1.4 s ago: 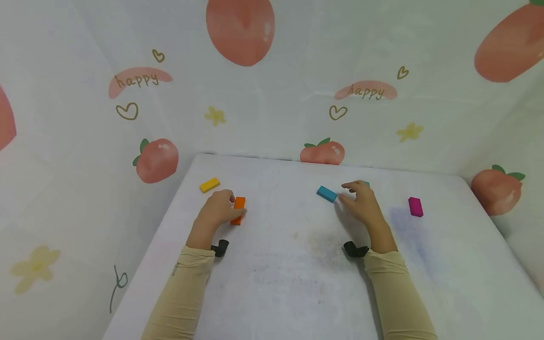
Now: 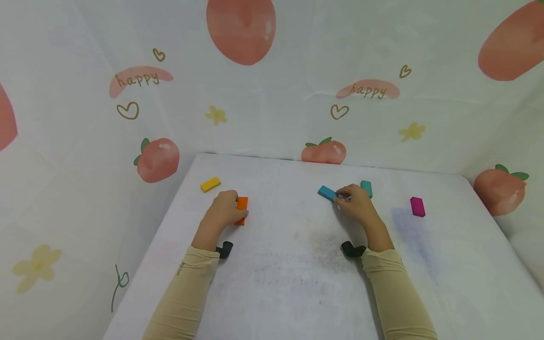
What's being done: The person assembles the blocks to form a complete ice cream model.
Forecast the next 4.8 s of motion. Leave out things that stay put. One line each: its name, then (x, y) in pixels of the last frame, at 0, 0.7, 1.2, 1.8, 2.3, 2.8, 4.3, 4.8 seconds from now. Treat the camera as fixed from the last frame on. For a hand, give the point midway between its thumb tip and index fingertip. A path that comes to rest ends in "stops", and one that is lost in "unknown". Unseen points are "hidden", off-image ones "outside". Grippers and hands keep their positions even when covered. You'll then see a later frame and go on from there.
orange block: (241, 211) (245, 211) (248, 212) (252, 214) (261, 219) (269, 224) (277, 228) (279, 230)
left hand: (238, 208) (242, 210) (245, 212) (250, 214) (259, 220) (268, 226) (276, 232) (278, 234)

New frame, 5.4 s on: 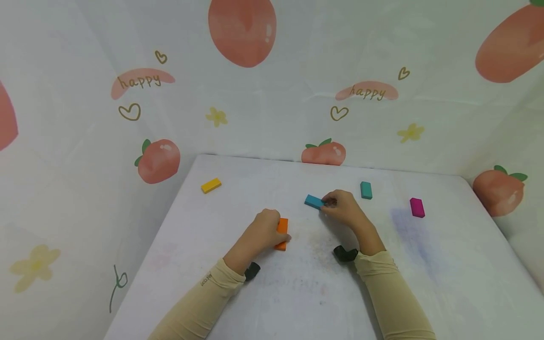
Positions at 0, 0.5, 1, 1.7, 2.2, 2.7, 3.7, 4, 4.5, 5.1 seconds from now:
blue block: (314, 201) (311, 203) (310, 204) (310, 204) (311, 204) (312, 205) (301, 206) (295, 208) (287, 214) (285, 216)
left hand: (281, 236) (283, 238) (283, 238) (291, 209) (305, 201) (307, 202) (295, 205) (289, 206) (281, 212) (278, 217)
right hand: (321, 206) (317, 208) (315, 208) (315, 208) (316, 208) (316, 209) (306, 209) (300, 210) (291, 214) (290, 218)

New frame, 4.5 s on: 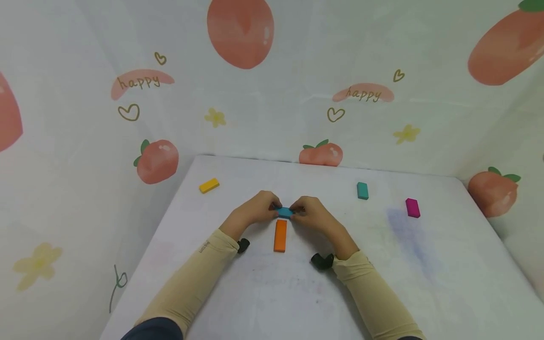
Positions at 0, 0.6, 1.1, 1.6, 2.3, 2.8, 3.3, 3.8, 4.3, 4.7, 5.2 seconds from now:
teal block: (363, 191) (363, 191) (363, 191) (363, 191) (363, 191) (361, 189) (361, 189) (354, 189) (344, 187) (337, 188) (327, 188)
right hand: (289, 214) (287, 218) (287, 219) (293, 214) (357, 185) (360, 193) (359, 193) (354, 192) (346, 191) (339, 190) (329, 191)

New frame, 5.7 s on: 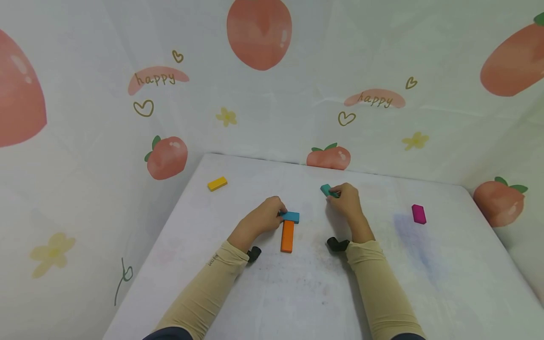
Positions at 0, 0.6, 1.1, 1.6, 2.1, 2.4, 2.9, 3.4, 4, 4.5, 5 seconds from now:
teal block: (328, 191) (318, 191) (312, 193) (307, 193) (303, 196) (300, 197) (295, 199) (291, 202) (290, 204) stops
right hand: (329, 194) (320, 195) (313, 196) (308, 197) (303, 200) (301, 201) (295, 203) (291, 206) (291, 208) stops

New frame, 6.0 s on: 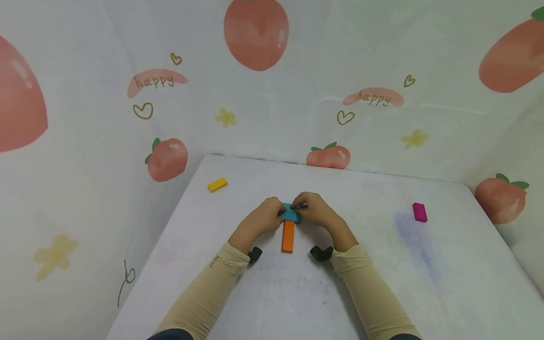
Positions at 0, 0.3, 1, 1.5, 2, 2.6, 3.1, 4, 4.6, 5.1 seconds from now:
magenta block: (420, 212) (420, 212) (420, 212) (420, 212) (419, 212) (418, 212) (418, 211) (412, 208) (403, 206) (391, 202)
right hand: (292, 211) (296, 209) (342, 194) (386, 191) (417, 200) (426, 214) (422, 218) (417, 215) (408, 212) (395, 208)

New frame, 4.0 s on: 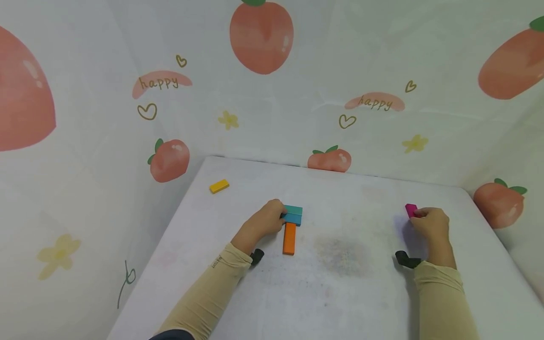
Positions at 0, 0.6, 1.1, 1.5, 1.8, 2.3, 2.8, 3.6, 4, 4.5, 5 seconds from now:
magenta block: (412, 211) (404, 209) (392, 204) (377, 200) (369, 197) (351, 193) (332, 191) (316, 191) (310, 193) (304, 193) (298, 195)
right hand: (417, 218) (408, 215) (396, 211) (380, 206) (371, 203) (351, 197) (333, 196) (316, 196) (311, 197) (305, 198) (299, 200)

